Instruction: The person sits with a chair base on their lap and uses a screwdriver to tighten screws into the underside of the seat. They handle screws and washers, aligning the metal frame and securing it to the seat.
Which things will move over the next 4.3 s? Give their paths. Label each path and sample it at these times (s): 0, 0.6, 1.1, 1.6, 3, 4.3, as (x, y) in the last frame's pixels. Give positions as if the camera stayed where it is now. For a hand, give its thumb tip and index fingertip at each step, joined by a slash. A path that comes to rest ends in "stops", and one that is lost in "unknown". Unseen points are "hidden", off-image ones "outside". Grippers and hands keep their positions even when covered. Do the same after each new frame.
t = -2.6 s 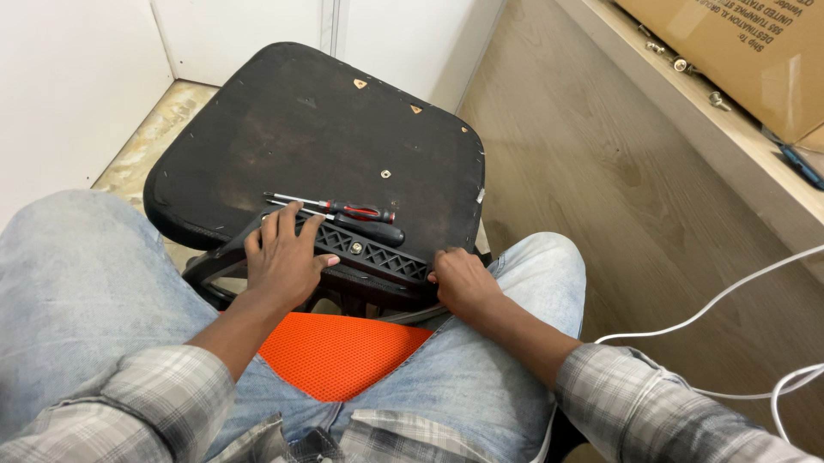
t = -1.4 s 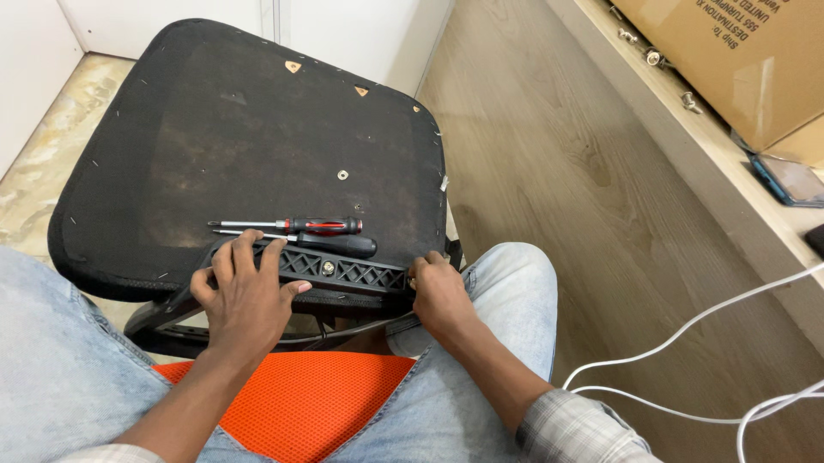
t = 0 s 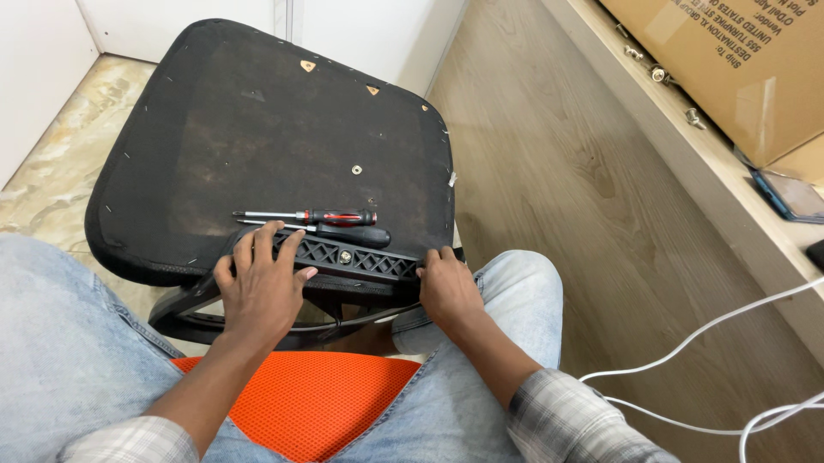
right hand: (422, 270)/(430, 269) (432, 282)/(432, 266) (433, 277)/(421, 263) (429, 270)/(423, 267) (422, 288)/(426, 273) (418, 278)/(422, 277)

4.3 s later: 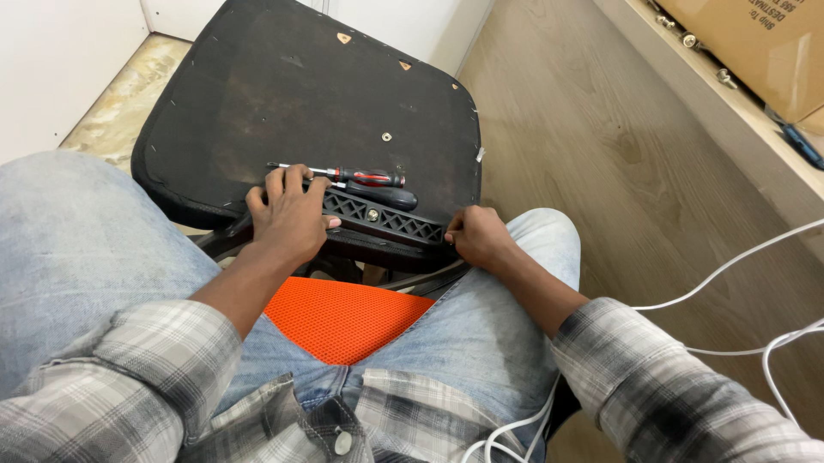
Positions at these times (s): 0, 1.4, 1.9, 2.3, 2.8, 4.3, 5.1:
left hand: (337, 219)/(327, 188) (338, 225)/(328, 185) (372, 241)/(357, 200) (374, 255)/(357, 206) (367, 256)/(371, 214) stops
right hand: (446, 234)/(450, 235) (473, 229)/(471, 219) (446, 235)/(458, 247) (454, 249)/(448, 239) (458, 248)/(455, 242) (460, 245)/(464, 235) (459, 239)/(456, 230)

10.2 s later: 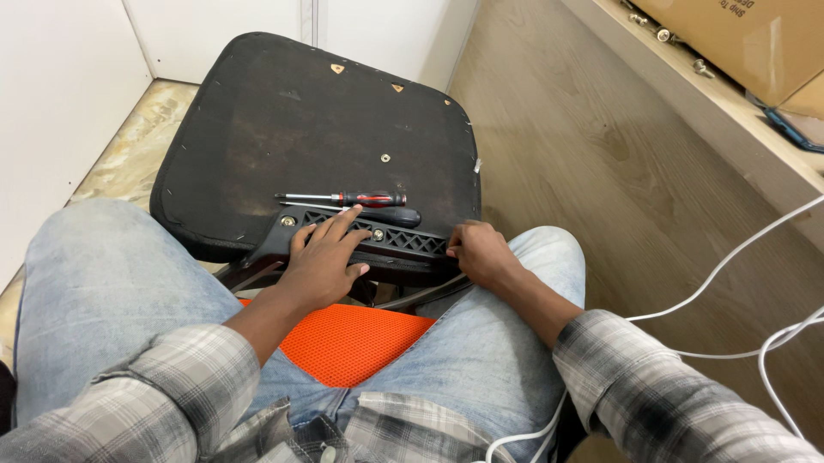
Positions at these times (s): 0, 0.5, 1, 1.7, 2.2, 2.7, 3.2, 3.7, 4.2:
red and black screwdriver: (344, 198) (344, 198) (344, 198) (344, 198) (344, 198) (344, 198) (344, 198) (340, 200) (394, 209)
left hand: (366, 270)/(368, 234) (366, 271)/(368, 237) (365, 270)/(369, 236) (364, 270)/(369, 235) (362, 270)/(369, 234) (360, 271)/(367, 236) (350, 234)/(355, 214) (317, 203)/(313, 206) (365, 209)/(369, 224)
right hand: (448, 248)/(453, 250) (452, 248)/(454, 244) (443, 244)/(464, 248) (453, 249)/(451, 246) (456, 253)/(458, 246) (450, 249)/(459, 245) (447, 246)/(466, 246) (467, 216)/(468, 218) (474, 197)/(493, 180)

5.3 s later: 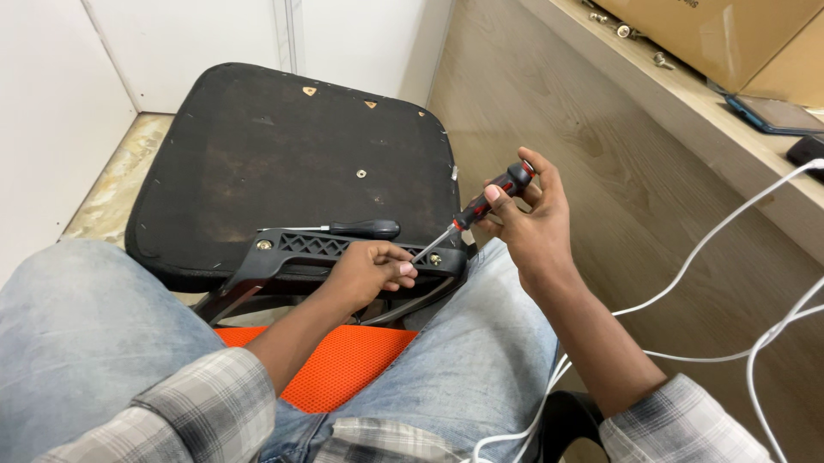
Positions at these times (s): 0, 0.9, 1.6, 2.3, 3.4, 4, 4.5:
left hand: (405, 263)/(412, 261) (432, 255)/(432, 253) (443, 265)/(431, 256) (438, 261)/(433, 256) stops
right hand: (490, 189)/(522, 152) (493, 200)/(514, 165) (487, 205)/(508, 172) (474, 202)/(476, 165) (457, 203)/(483, 171) (466, 207)/(487, 154) (458, 214)/(469, 173)

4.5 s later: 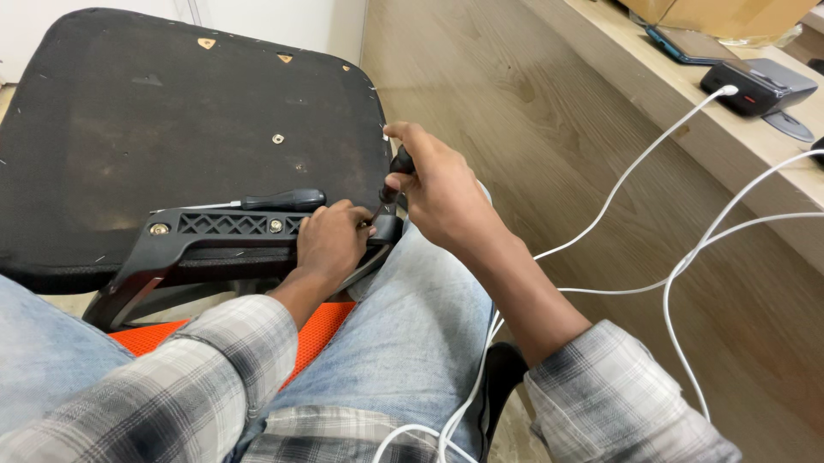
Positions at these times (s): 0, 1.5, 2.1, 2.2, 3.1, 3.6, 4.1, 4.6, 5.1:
red and black screwdriver: (390, 190) (387, 188) (384, 193) (384, 189) (386, 168) (394, 166) (407, 176) (396, 180) (392, 185)
left hand: (376, 228)/(371, 223) (376, 230)/(370, 224) (377, 229)/(371, 222) (377, 228)/(371, 218) (407, 175)/(405, 171) (408, 180)/(406, 163) (418, 180)/(415, 167) (404, 189)/(405, 171) (398, 194)/(403, 167)
right hand: (382, 178)/(391, 131) (376, 172)/(390, 138) (385, 182)/(381, 129) (383, 178)/(388, 131) (373, 172)/(377, 125) (392, 171)/(374, 135) (414, 171)/(400, 143) (393, 171)/(404, 149) (400, 173)/(410, 160)

